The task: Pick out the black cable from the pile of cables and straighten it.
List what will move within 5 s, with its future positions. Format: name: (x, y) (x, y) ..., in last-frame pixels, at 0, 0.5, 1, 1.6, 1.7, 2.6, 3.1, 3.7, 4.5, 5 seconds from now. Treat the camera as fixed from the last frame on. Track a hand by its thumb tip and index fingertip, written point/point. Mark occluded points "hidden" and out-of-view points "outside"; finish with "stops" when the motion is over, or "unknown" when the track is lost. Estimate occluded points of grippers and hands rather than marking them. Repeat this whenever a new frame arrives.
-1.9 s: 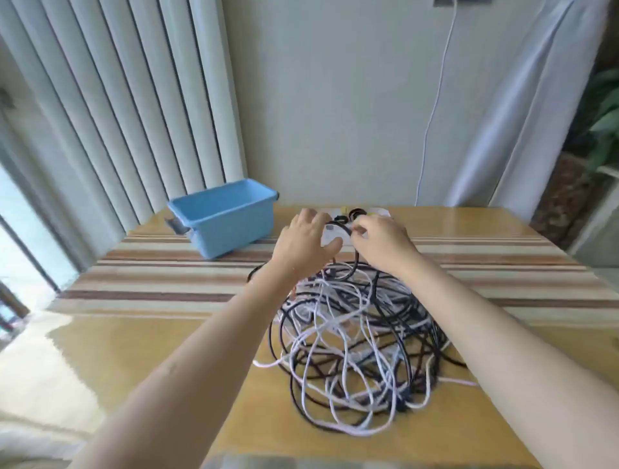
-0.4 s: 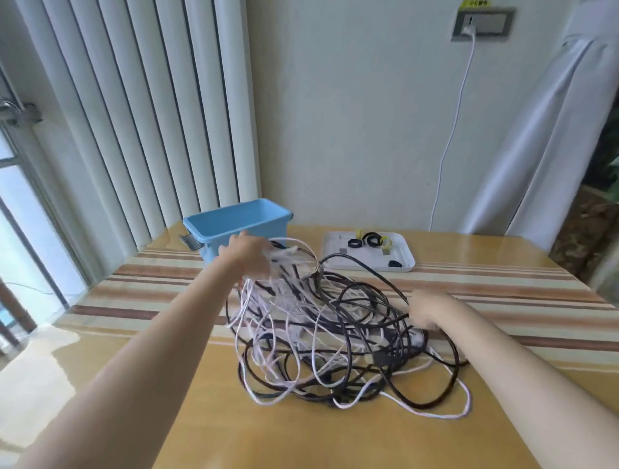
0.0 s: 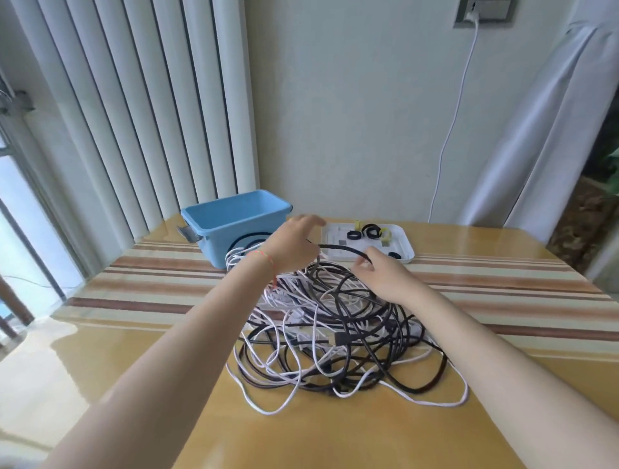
thick black cable: (340, 249) (387, 216) (376, 212) (367, 252) (362, 253) (366, 216) (354, 192) (352, 326) (344, 298) (341, 288)
left hand: (310, 246)/(327, 218) (334, 246)/(332, 259) (363, 217)/(356, 224) (354, 262)/(343, 266) (339, 258)/(324, 271) (359, 229)/(341, 247) (306, 207)/(310, 224) (399, 248)/(386, 267) (349, 236)/(355, 258) (360, 233)/(365, 252)
right hand: (353, 261)/(355, 264) (441, 215)/(426, 222) (385, 240)/(375, 235) (378, 274)/(365, 244) (376, 284)/(363, 244) (385, 228)/(395, 234) (426, 267)/(434, 268) (356, 308)/(366, 315) (416, 226)/(401, 238) (391, 233)/(390, 245)

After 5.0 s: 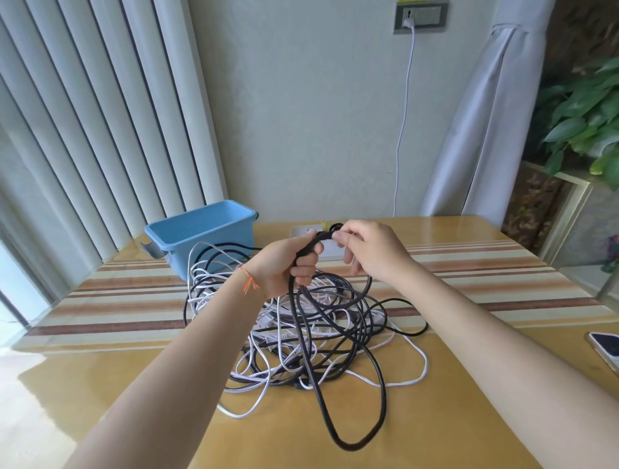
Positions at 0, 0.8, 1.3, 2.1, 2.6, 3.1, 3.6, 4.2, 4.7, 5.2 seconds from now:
thick black cable: (298, 285) (293, 288) (303, 291) (331, 251) (304, 238) (296, 271) (310, 291) (310, 235) (289, 253) (287, 264)
left hand: (312, 232)/(317, 249) (308, 241)/(317, 261) (281, 233)/(280, 246) (314, 243)/(322, 257) (302, 225)/(300, 254) (280, 223)/(274, 246) (313, 270)/(291, 279) (322, 246)/(319, 257) (276, 219)/(278, 235) (279, 226)/(259, 246)
right hand: (340, 229)/(340, 241) (325, 241)/(331, 249) (309, 276)/(313, 286) (356, 226)/(340, 233) (300, 242)/(309, 254) (304, 281)/(338, 305) (386, 264)/(388, 271) (330, 242)/(330, 253) (290, 272)/(303, 278) (322, 300)/(346, 309)

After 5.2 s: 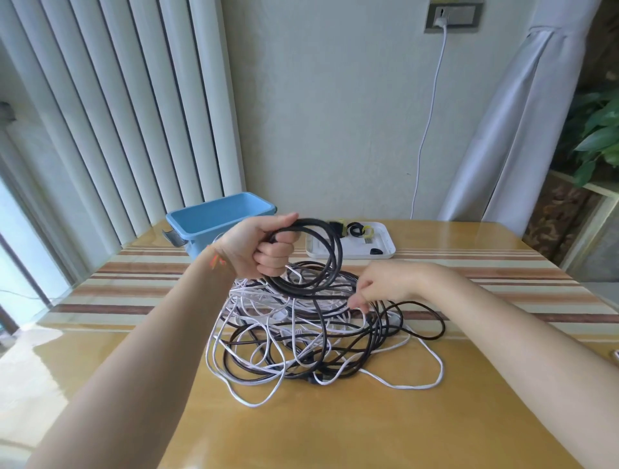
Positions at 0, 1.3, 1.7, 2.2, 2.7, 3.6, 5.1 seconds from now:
thick black cable: (309, 259) (290, 218) (276, 243) (249, 268) (248, 284) (286, 306) (256, 269)
left hand: (304, 221)/(284, 239) (319, 208)/(318, 227) (252, 211)/(252, 230) (234, 239)/(224, 255) (239, 257)/(228, 269) (309, 265)/(286, 276) (242, 276)/(246, 288)
right hand: (342, 297)/(365, 308) (311, 245)/(305, 244) (280, 276)/(285, 270) (298, 262)/(281, 258) (261, 252)/(260, 260) (345, 275)/(337, 285) (285, 250)/(284, 253)

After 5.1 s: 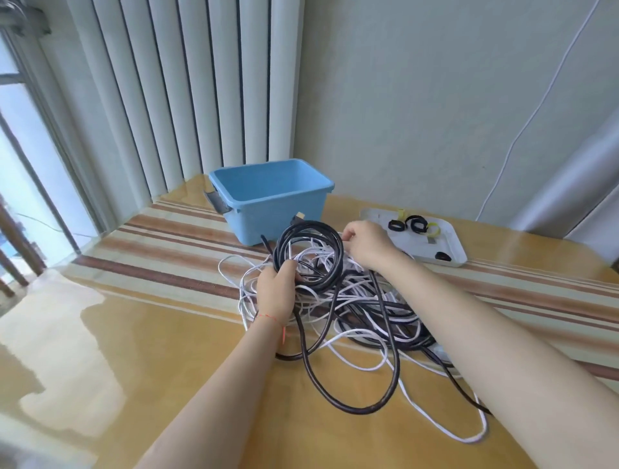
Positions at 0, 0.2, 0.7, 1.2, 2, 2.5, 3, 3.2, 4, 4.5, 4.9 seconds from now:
thick black cable: (309, 257) (310, 259) (309, 172) (357, 201) (330, 264) (242, 182) (341, 204) (375, 184) (357, 205) (354, 171) (376, 236)
tangled pile of white and black cables: (343, 305) (343, 305) (386, 256) (361, 304) (342, 328) (356, 305) (367, 305) (365, 314) (380, 312) (357, 316) (366, 343)
left hand: (294, 265)/(296, 279) (294, 263)/(297, 280) (286, 181)/(307, 194) (339, 187)/(335, 224) (310, 260)/(318, 276) (241, 186)/(254, 199) (329, 210)/(337, 228) (355, 196)/(368, 213) (330, 210)/(330, 228) (342, 185)/(346, 203) (357, 242)/(374, 270)
right hand: (345, 240)/(342, 243) (350, 248)/(347, 251) (442, 97)/(433, 106) (416, 344)/(417, 343) (342, 312)/(371, 318) (395, 222)/(386, 230) (458, 260)/(444, 265) (421, 254)/(421, 272) (515, 183)/(502, 187) (407, 279)/(407, 256) (381, 290)/(392, 293)

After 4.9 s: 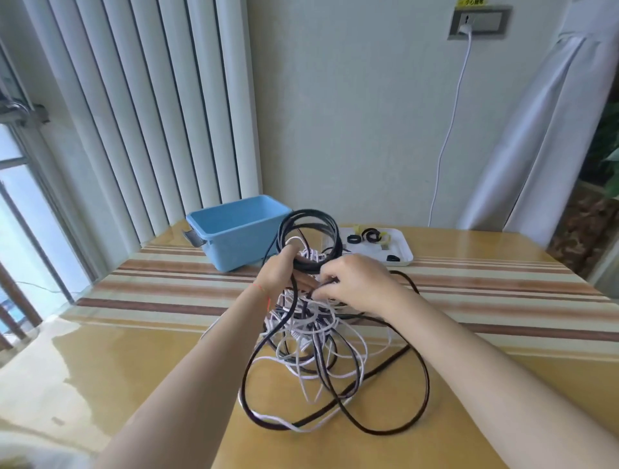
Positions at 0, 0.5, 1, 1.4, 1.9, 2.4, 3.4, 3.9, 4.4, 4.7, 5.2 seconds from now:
thick black cable: (309, 242) (278, 211) (322, 240) (336, 255) (254, 205) (302, 212) (246, 177) (312, 243) (283, 216) (262, 196) (293, 177)
tangled pile of white and black cables: (309, 324) (320, 292) (317, 326) (324, 320) (292, 294) (280, 315) (286, 274) (295, 322) (295, 296) (283, 280) (294, 314)
left hand: (298, 249)/(315, 269) (269, 221)/(286, 234) (314, 245)/(327, 268) (313, 253)/(316, 273) (239, 216)/(249, 234) (287, 206)/(278, 232) (235, 196)/(241, 219) (298, 250)/(297, 272) (266, 223)/(267, 241) (247, 204)/(249, 222) (288, 190)/(299, 193)
right hand: (315, 281)/(326, 283) (374, 200)/(369, 212) (339, 302)/(328, 304) (346, 262)/(346, 267) (414, 211)/(408, 228) (327, 287)/(317, 276) (389, 206)/(385, 212) (321, 301)/(325, 279) (341, 238)/(359, 244) (380, 225)/(388, 239) (328, 319)/(342, 298)

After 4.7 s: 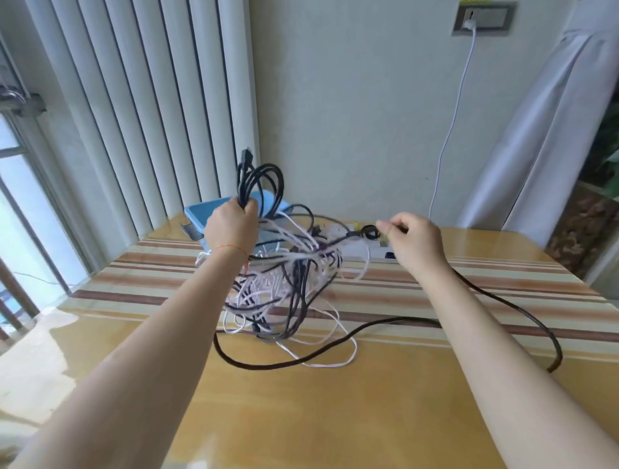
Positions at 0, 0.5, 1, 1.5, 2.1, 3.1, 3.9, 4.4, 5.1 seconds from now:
thick black cable: (261, 191) (293, 172) (319, 262) (310, 268) (324, 267) (256, 225) (331, 222) (296, 252) (330, 267)
tangled pile of white and black cables: (280, 276) (291, 309) (286, 315) (282, 319) (291, 320) (262, 288) (293, 312) stops
left hand: (246, 199)/(247, 217) (287, 185)/(299, 189) (328, 283)/(317, 279) (306, 289)/(299, 281) (319, 294)/(316, 287) (266, 234)/(262, 233) (304, 183)/(288, 212) (288, 213)/(281, 237) (338, 225)/(339, 262)
right hand: (379, 222)/(387, 236) (325, 316)/(340, 295) (324, 289)/(324, 292) (331, 270)/(330, 274) (342, 262)/(340, 265) (383, 239)/(374, 251) (320, 305)/(322, 306) (386, 273)/(402, 284) (328, 250)/(334, 265)

